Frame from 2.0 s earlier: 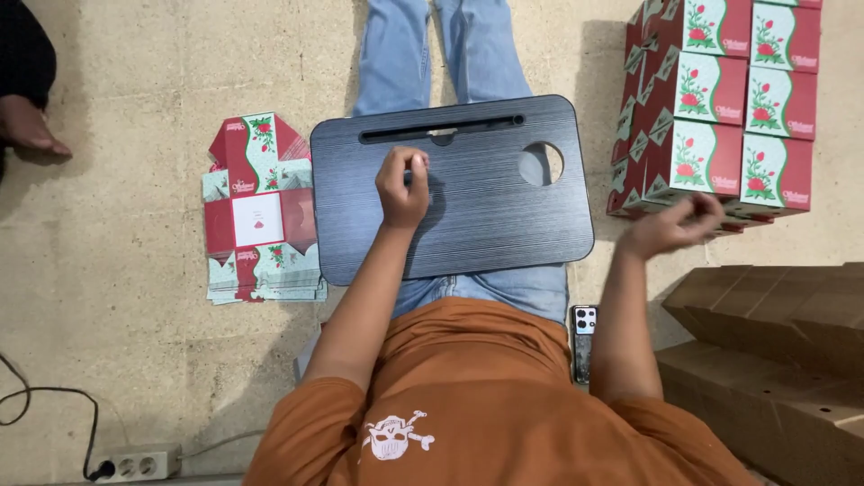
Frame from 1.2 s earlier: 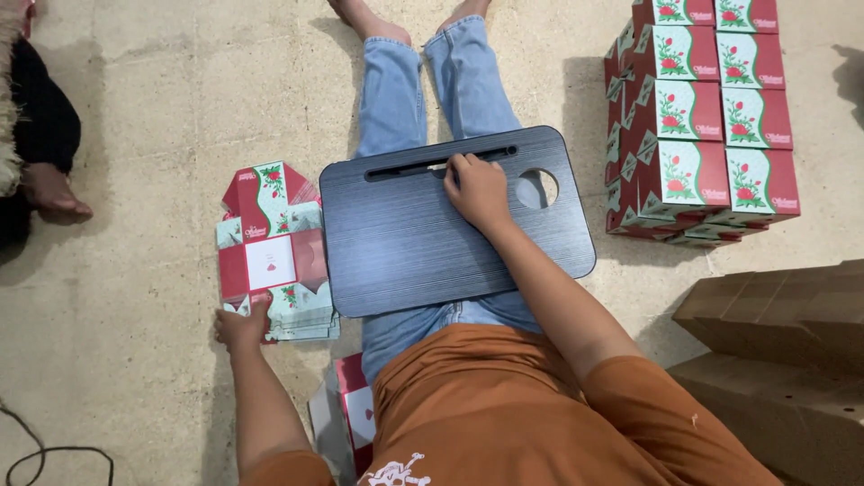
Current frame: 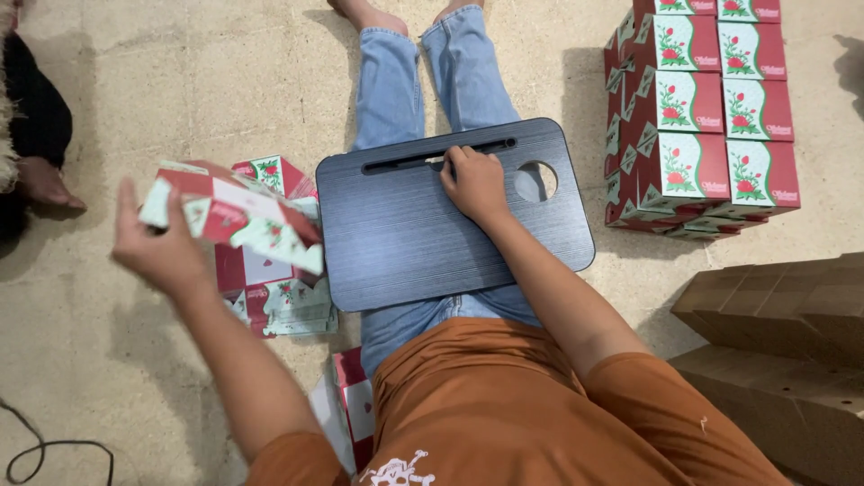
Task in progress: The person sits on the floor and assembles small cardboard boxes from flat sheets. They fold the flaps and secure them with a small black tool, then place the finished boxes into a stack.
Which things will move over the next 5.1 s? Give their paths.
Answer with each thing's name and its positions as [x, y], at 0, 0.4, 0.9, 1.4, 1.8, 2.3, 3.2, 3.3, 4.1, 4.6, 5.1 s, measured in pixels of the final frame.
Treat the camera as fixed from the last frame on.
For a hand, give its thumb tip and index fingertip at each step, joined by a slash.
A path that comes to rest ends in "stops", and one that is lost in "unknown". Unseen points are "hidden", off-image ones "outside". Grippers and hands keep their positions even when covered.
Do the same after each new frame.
red and mint floral cardboard box sheet: [240, 213] [308, 182] [362, 199] [377, 193] [414, 184] stops
left hand: [174, 194]/[124, 183] [309, 142]/[290, 127] [477, 196]/[471, 188] [458, 197]/[469, 184] [470, 215]/[466, 199] [441, 178]/[440, 158] [437, 173]/[419, 138] [437, 179]/[435, 155] [436, 186]/[435, 164] [433, 189]/[434, 165] [445, 186]/[435, 165]
right hand: [448, 165]/[449, 165] [445, 166]/[445, 165] [475, 148]/[472, 144] [483, 139]/[478, 135] [496, 143]/[493, 135] [492, 149]/[489, 142] [458, 177]/[442, 173] [457, 173]/[445, 167] [453, 175]/[453, 169] [448, 159]/[450, 158] [453, 177]/[455, 172]

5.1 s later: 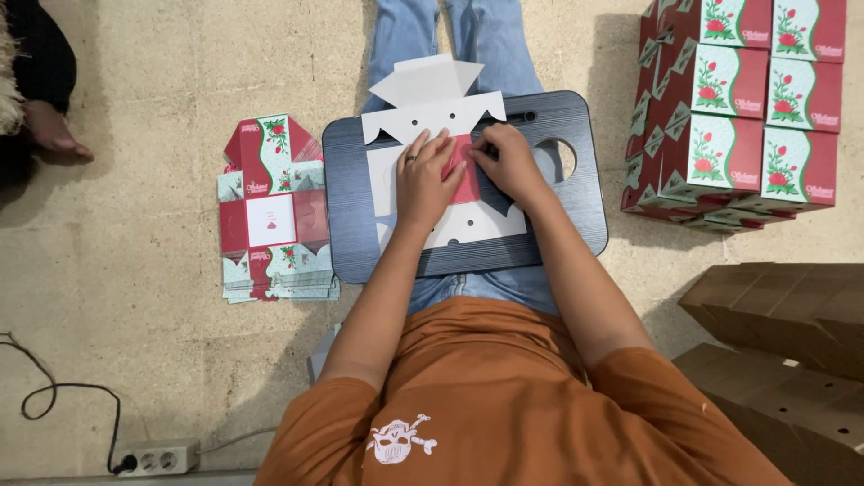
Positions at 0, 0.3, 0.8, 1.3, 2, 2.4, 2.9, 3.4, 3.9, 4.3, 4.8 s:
right hand: [473, 154]/[475, 149] [471, 140]/[474, 140] [476, 142]/[479, 140] [475, 154]/[479, 150] [473, 145]/[477, 130] [472, 142]/[474, 138] [470, 146]/[475, 141] [473, 136]/[476, 132] [476, 154]/[480, 152] [475, 146]/[479, 145] [478, 157]/[482, 159]

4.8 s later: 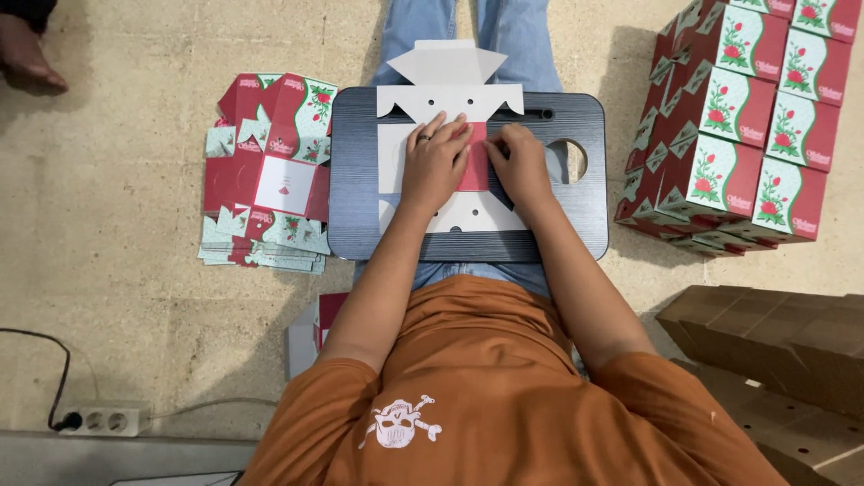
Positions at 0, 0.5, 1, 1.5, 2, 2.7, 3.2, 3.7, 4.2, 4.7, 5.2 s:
red and mint floral cardboard box sheet: [450, 146] [448, 146] [450, 147] [449, 147] [448, 146] [448, 147] [448, 146] [448, 145] [446, 144] [421, 133] [418, 123]
left hand: [468, 148]/[474, 130] [466, 148]/[474, 130] [466, 147]/[474, 130] [468, 148]/[474, 130] [466, 147]/[472, 130] [465, 147]/[472, 130] [465, 148]/[471, 130] [465, 147]/[469, 128] [460, 149]/[466, 126] [448, 128]/[440, 97] [443, 136]/[449, 130]
right hand: [487, 143]/[490, 146] [486, 124]/[488, 124] [487, 118]/[491, 119] [488, 122]/[491, 123] [486, 165]/[489, 163] [486, 140]/[488, 141] [485, 131]/[489, 136] [484, 133]/[486, 134] [493, 169]/[499, 150] [532, 92]/[524, 88] [528, 104]/[519, 112]

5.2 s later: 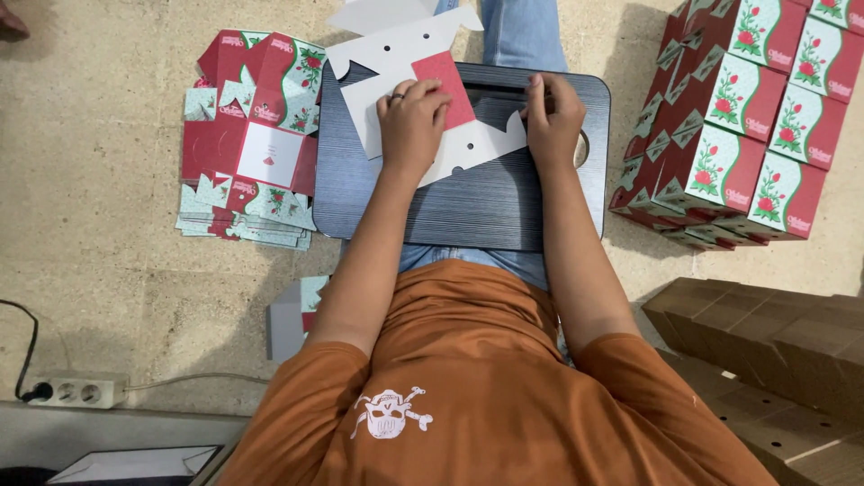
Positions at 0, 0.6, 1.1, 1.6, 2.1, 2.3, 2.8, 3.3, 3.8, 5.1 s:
left hand: [444, 107]/[450, 101] [449, 107]/[456, 94] [466, 129]/[464, 101] [476, 139]/[465, 103] [476, 139]/[464, 101] [475, 139]/[463, 100] [475, 139]/[462, 102] [473, 139]/[463, 102] [470, 132]/[465, 102] [430, 123]/[425, 102]
right hand: [537, 78]/[527, 86] [480, 125]/[464, 119] [478, 121]/[483, 122] [481, 117]/[485, 120] [488, 149]/[494, 153] [487, 148]/[494, 152] [483, 124]/[486, 126] [481, 117]/[482, 118] [487, 150]/[489, 148] [503, 105]/[513, 112]

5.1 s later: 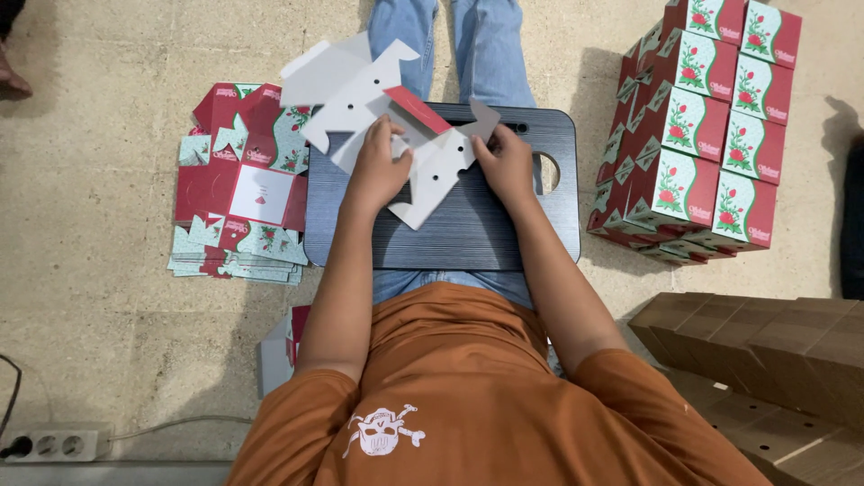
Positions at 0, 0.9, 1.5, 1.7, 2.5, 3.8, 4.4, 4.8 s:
red and mint floral cardboard box sheet: [394, 135] [389, 146] [394, 140] [396, 152] [381, 157] [375, 163] stops
left hand: [409, 155]/[403, 136] [441, 155]/[415, 130] [445, 148]/[432, 122] [434, 128]/[420, 99] [426, 94]/[407, 85] [441, 153]/[433, 124] [441, 154]/[442, 125] [443, 155]/[443, 126]
right hand: [475, 137]/[485, 143] [495, 136]/[491, 123] [480, 146]/[480, 128] [473, 150]/[479, 122] [453, 171]/[439, 150] [474, 137]/[468, 129] [455, 150]/[456, 148] [457, 133]/[458, 134]

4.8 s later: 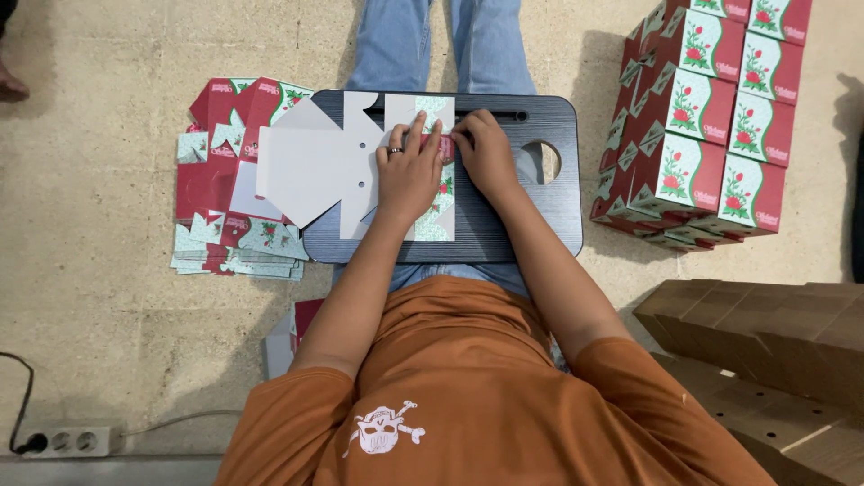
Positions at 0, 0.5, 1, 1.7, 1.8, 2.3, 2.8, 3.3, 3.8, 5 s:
right hand: [455, 131]/[456, 133] [456, 152]/[457, 152] [453, 148]/[458, 148] [455, 160]/[460, 161] [455, 153]/[459, 153] [456, 172]/[456, 174] [457, 137]/[460, 138] [462, 199]/[460, 202] [460, 145]/[460, 149] [457, 138]/[453, 141]

